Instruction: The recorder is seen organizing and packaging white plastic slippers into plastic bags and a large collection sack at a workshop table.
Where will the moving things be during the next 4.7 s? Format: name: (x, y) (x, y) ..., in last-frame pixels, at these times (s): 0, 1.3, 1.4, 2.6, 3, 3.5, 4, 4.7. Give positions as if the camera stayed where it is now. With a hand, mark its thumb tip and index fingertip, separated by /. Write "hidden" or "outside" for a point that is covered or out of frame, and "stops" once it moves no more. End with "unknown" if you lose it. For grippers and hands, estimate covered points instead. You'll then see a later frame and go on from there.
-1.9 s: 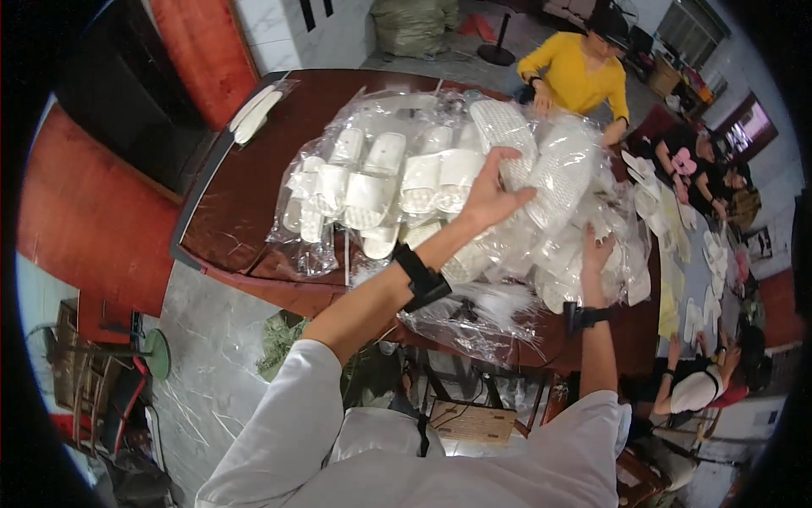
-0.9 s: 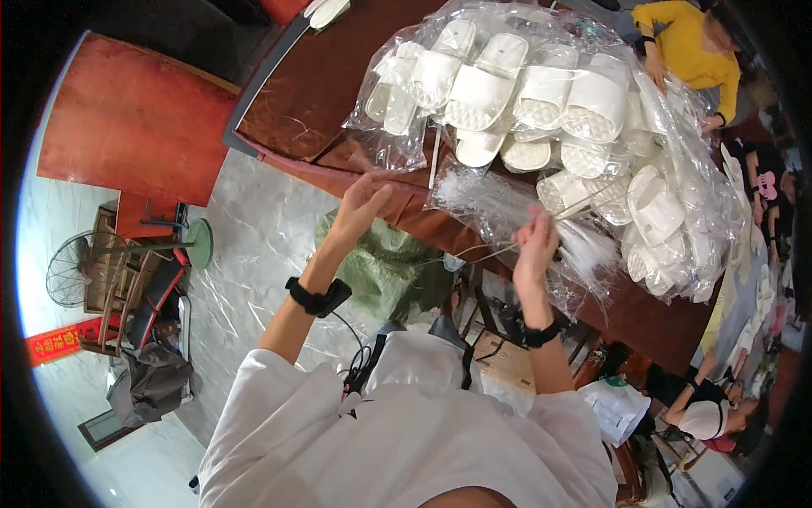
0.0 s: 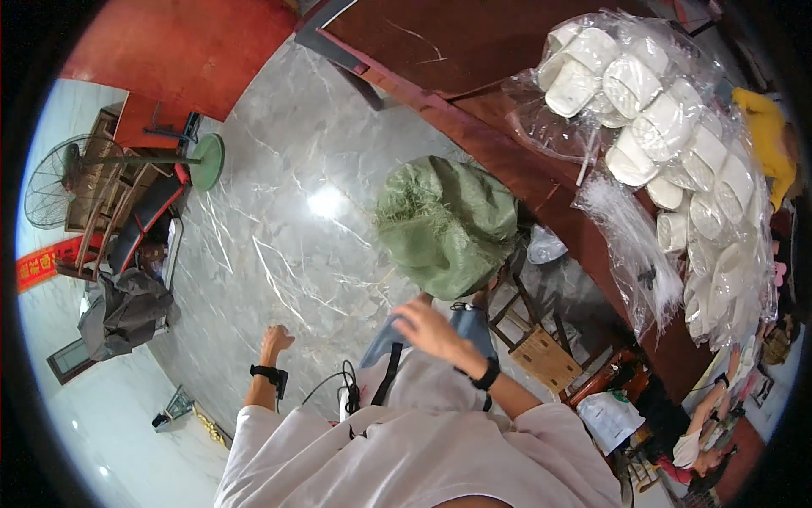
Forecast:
green woven sack: (447, 226) (448, 229) (444, 224) (467, 219) (440, 219) (442, 226) (452, 238) (454, 231)
clear bag of white slippers: hidden (452, 215) (452, 215) (452, 215) (428, 215) (425, 226) (437, 258) (465, 273)
left hand: (295, 338)/(288, 339) (409, 276)/(408, 269) (402, 290)/(406, 288) (427, 211)/(409, 210) (425, 238)/(399, 232) (408, 246)/(399, 245) (426, 271)/(432, 271) (429, 312)/(448, 313)
right hand: (397, 326)/(398, 313) (471, 256)/(472, 239) (445, 260)/(443, 246) (480, 210)/(476, 208) (457, 223)/(459, 215) (462, 255)/(465, 250) (454, 304)/(456, 296) (455, 362)/(454, 355)

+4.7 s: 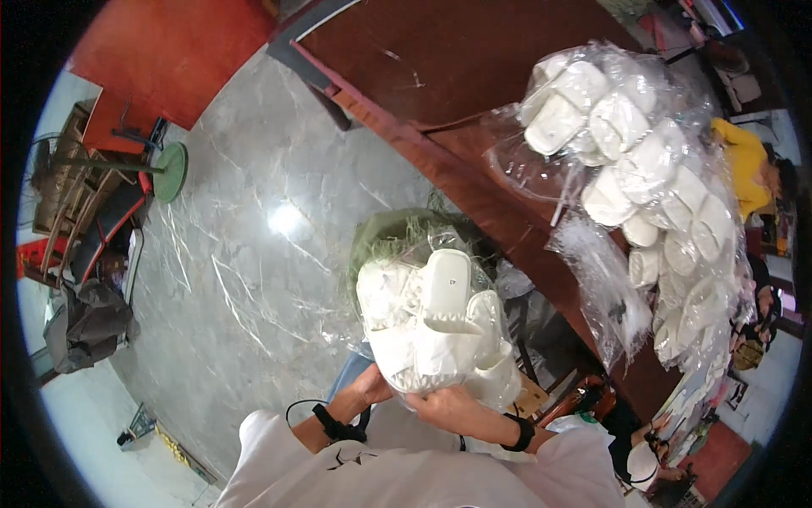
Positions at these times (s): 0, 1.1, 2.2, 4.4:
green woven sack: (412, 239) (412, 239) (412, 239) (411, 276)
clear bag of white slippers: (434, 324) (658, 167) stops
left hand: (395, 354)/(414, 355) (669, 148)/(676, 102) (522, 201)/(516, 179) (423, 293)/(398, 287)
right hand: (424, 407)/(423, 401) (689, 192)/(685, 198) (533, 325)/(535, 314) (474, 264)/(463, 267)

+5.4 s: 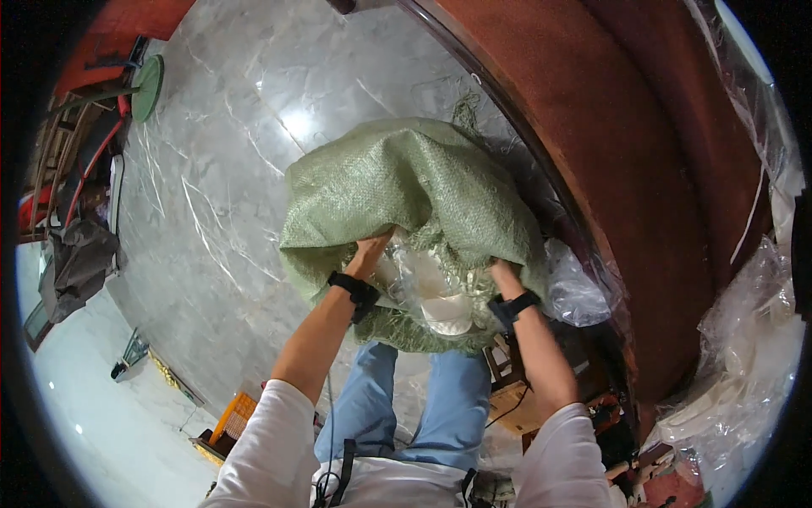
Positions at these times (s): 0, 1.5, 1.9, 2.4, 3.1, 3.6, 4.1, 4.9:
green woven sack: (412, 210) hidden hidden outside stops
clear bag of white slippers: (429, 282) outside hidden hidden (763, 365) (754, 373) stops

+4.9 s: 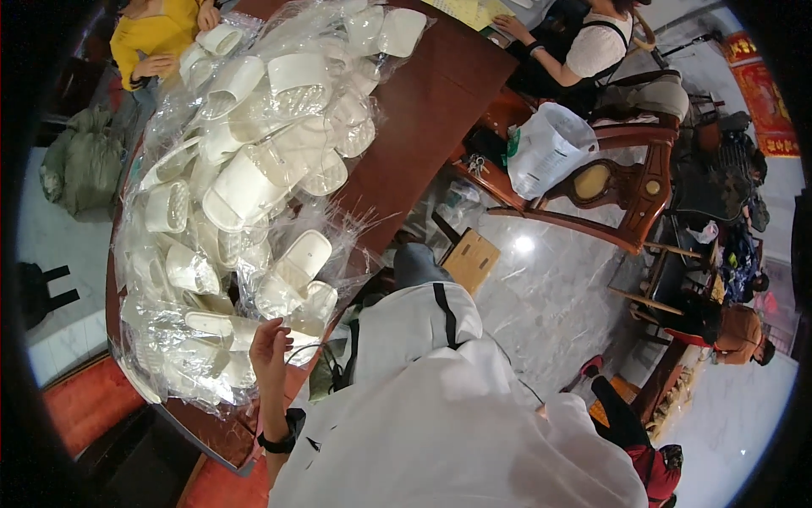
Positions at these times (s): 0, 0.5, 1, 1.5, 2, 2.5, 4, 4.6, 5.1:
clear bag of white slippers: (270, 91) (270, 91) (270, 91) (270, 91) (270, 91) (270, 91) (270, 91) (270, 91) (265, 60)
left hand: (281, 333)/(281, 322) (327, 345)/(325, 339) (374, 328)/(379, 332) (406, 333)/(413, 333) (425, 343)/(434, 341) (416, 300)/(427, 300) (386, 293)/(380, 288) (328, 137)/(303, 136) (246, 54)/(240, 61)
right hand: (516, 399)/(516, 398) (531, 332)/(531, 332) (496, 236)/(490, 232) (497, 219)/(499, 219) (514, 215)/(516, 217) (559, 216)/(560, 217) (470, 192)/(467, 188) (392, 163)/(386, 161) (393, 156)/(386, 154)

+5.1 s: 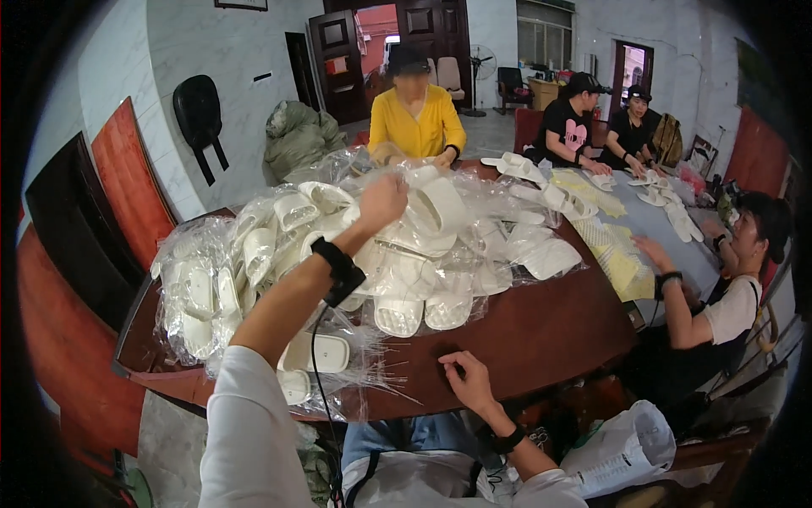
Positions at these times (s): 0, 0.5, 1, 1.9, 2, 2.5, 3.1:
clear bag of white slippers: (425, 213) (395, 206) (377, 218) (322, 216) (321, 215) (281, 251) (319, 348)
left hand: (406, 187)/(402, 190) (347, 155)/(350, 163) (325, 138)/(323, 150) (237, 106)/(243, 102) (227, 107)/(233, 104) (75, 211)/(76, 198) (126, 323)/(131, 315)
right hand: (451, 366)/(446, 360) (452, 345)/(448, 337) (446, 335)/(444, 326) (446, 329)/(445, 321) (445, 330)/(443, 322) (468, 331)/(478, 316) (437, 356)/(438, 347)

